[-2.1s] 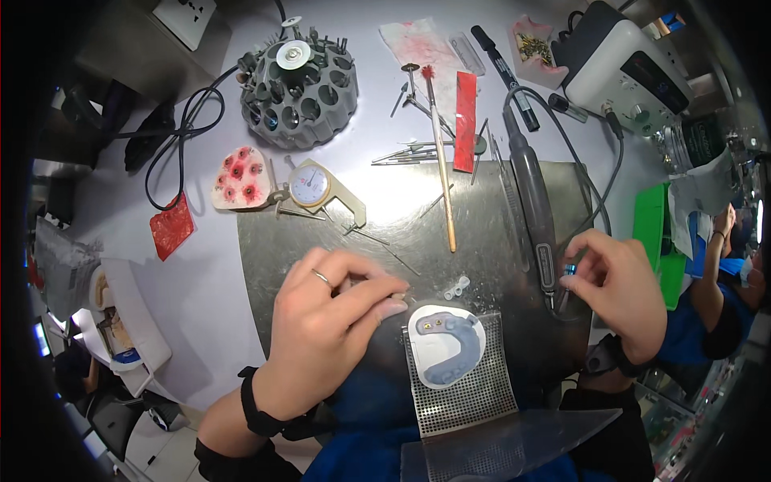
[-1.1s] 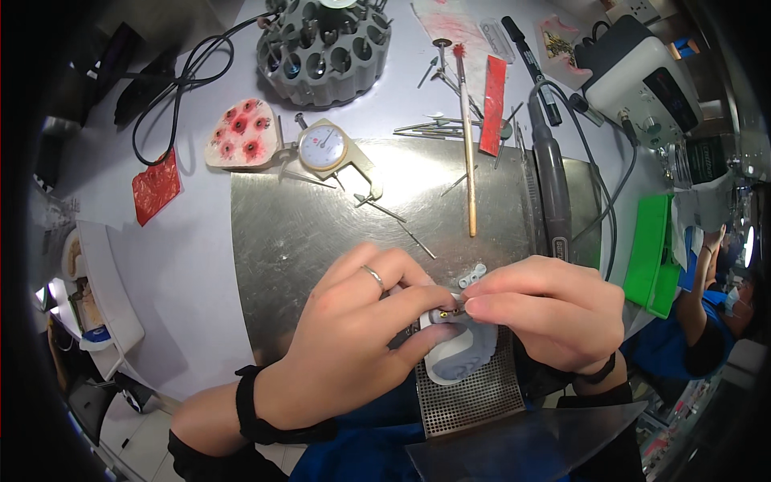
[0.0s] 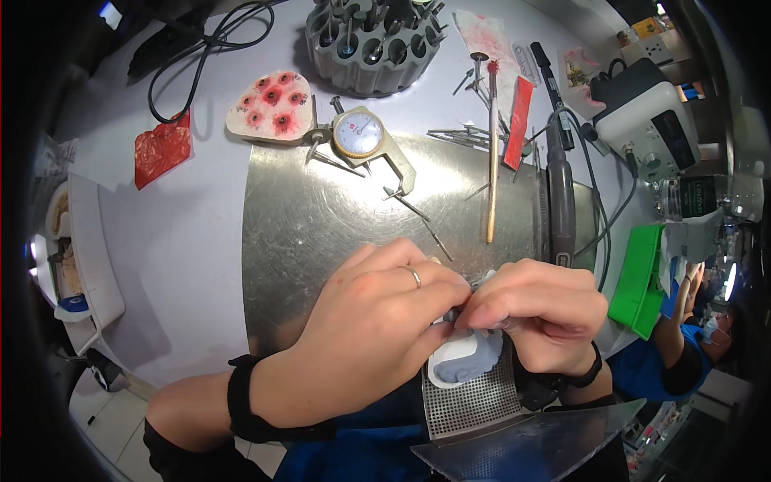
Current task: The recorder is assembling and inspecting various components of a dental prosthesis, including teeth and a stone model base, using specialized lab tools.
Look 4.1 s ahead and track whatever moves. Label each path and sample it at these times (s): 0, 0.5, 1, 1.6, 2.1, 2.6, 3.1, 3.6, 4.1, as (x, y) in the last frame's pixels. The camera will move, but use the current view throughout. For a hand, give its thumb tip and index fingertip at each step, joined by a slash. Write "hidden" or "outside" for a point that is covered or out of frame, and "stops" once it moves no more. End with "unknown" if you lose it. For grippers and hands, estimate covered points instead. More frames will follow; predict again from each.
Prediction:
blue-gray dental arch model on white base: (466, 352) (468, 344) (479, 314) (487, 311) (473, 358) (474, 362) (469, 370) (466, 358) (455, 377)
left hand: (443, 331)/(458, 304) (456, 390)/(474, 279) (449, 360)/(495, 314) (449, 352)/(497, 327) (460, 398)/(472, 309) (461, 402)/(470, 325) (456, 401)/(467, 320) (459, 396)/(469, 275) (438, 394)/(447, 287)
right hand: (480, 315)/(470, 314) (479, 336)/(469, 314) (482, 393)/(485, 408) (501, 406)/(492, 411) (491, 336)/(473, 319) (501, 334)/(472, 325) (480, 350)/(450, 347) (487, 335)/(458, 299) (451, 337)/(447, 294)

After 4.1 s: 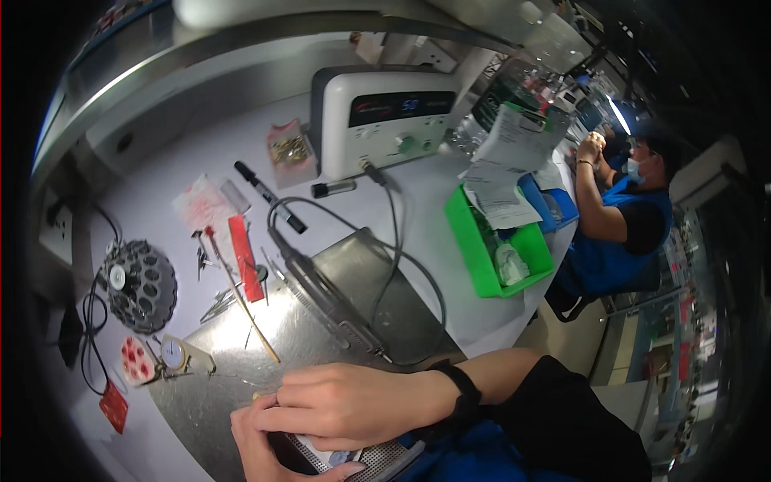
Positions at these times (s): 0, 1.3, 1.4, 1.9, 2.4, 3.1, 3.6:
blue-gray dental arch model on white base: (328, 455) (332, 438) stops
ivory two-tooth dental bridge: (262, 396) (262, 396) (262, 396) (262, 396) (269, 394) (298, 405) (292, 404)
tiny gold implant abutment: hidden hidden (257, 387) (308, 357) (296, 362) (294, 403) (293, 400)
left hand: (355, 464)/(284, 401) (248, 384)/(243, 375) (253, 389)/(248, 380) (249, 399)/(241, 376) (266, 403)/(258, 389) (307, 412)/(289, 392) (304, 414)/(295, 393)
right hand: (308, 431)/(259, 416) (286, 388)/(263, 374) (285, 394)/(267, 382) (317, 363)/(302, 357) (317, 360)/(293, 361) (307, 396)/(279, 389) (305, 395)/(278, 382)

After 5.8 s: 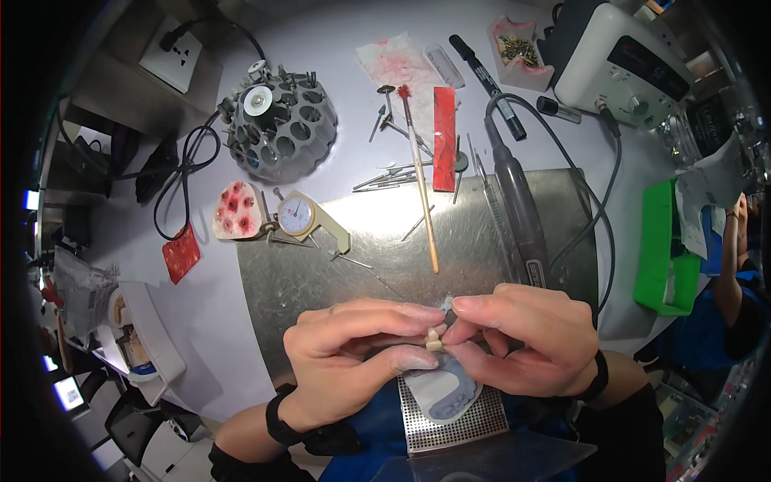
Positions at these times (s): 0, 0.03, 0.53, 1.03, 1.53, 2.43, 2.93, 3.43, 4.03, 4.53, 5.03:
blue-gray dental arch model on white base: (442, 386) (442, 386) (442, 386) (442, 386) (442, 386) (442, 386) (442, 386) (442, 386) (439, 401) stops
ivory two-tooth dental bridge: (434, 340) (434, 339) (433, 346) (427, 341) (433, 337) (435, 347) (455, 327) (461, 272) stops
left hand: (431, 356)/(428, 323) (430, 355)/(425, 318) (424, 350)/(429, 327) (424, 348)/(423, 315) (419, 350)/(426, 317) (419, 344)/(377, 261) (424, 341)/(374, 277) (427, 343)/(376, 292) (450, 423)/(423, 316) (449, 412)/(416, 309) (446, 415)/(416, 312)
right hand: (454, 337)/(453, 294) (454, 336)/(453, 294) (451, 349)/(438, 300) (443, 349)/(436, 310) (438, 345)/(437, 312) (456, 339)/(437, 316) (457, 332)/(447, 311) (459, 341)/(448, 322) (465, 363)/(449, 349) (469, 356)/(455, 341) (476, 361)/(443, 349)

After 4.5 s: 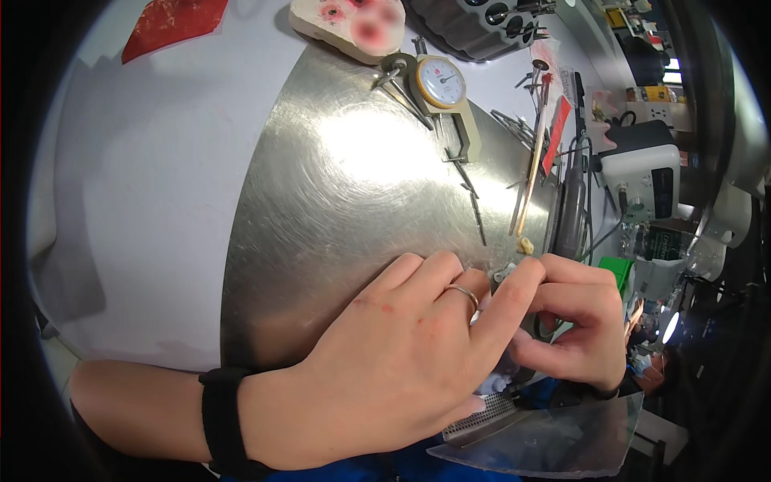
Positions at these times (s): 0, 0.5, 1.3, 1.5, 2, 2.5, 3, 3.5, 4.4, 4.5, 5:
blue-gray dental arch model on white base: (495, 381) (494, 380) (495, 355) (506, 362) (466, 330) (477, 348) (467, 351) (485, 326) (497, 337) (502, 332) (508, 334)
left hand: (465, 392)/(528, 264) (464, 395)/(526, 268) (490, 415)/(507, 249) (482, 431)/(509, 235) (478, 386)/(503, 286) (481, 402)/(502, 314) (466, 395)/(505, 326) (493, 392)/(496, 302) (493, 415)/(525, 295) (495, 414)/(527, 233) (490, 368)/(574, 408)
right hand: (510, 330)/(505, 312) (512, 337)/(503, 317) (518, 335)/(511, 298) (505, 353)/(524, 301) (499, 345)/(539, 312) (524, 357)/(532, 343) (524, 364)/(533, 350) (514, 364)/(535, 329) (518, 374)/(536, 354) (519, 369)/(536, 352) (506, 380)/(524, 297)

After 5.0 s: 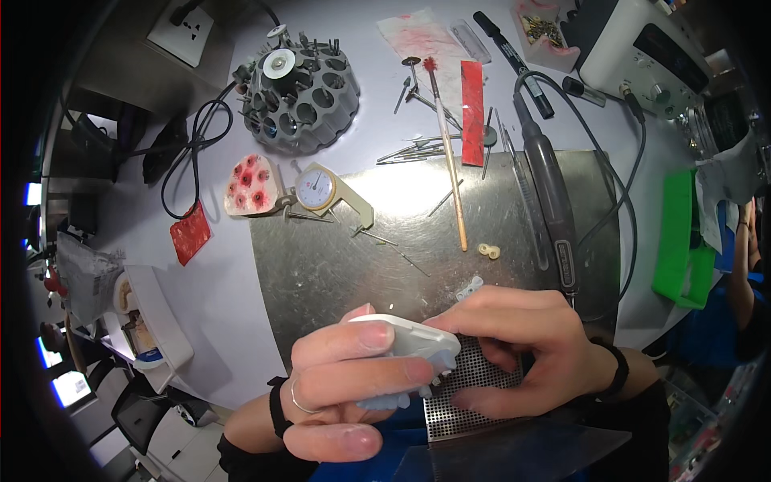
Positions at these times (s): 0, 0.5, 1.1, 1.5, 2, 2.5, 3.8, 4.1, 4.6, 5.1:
blue-gray dental arch model on white base: (407, 359) (421, 353) (429, 360) (429, 343) (430, 344) hidden hidden hidden hidden hidden
left hand: (437, 382)/(372, 429) (433, 406)/(413, 423) (449, 383)/(446, 319) (441, 376)/(452, 351) (442, 380)/(443, 360) (412, 353)/(414, 323) (387, 300)/(390, 260) (387, 321)/(398, 290) (380, 271)/(376, 213) (419, 192)/(431, 136)
right hand: (461, 393)/(429, 324) (453, 384)/(439, 328) (483, 362)/(484, 354) (526, 290)/(506, 273) (492, 369)/(467, 350) (419, 388)/(400, 359) (433, 336)/(392, 320) (421, 351)/(390, 328) (427, 354)/(390, 334) (420, 245)/(392, 223)

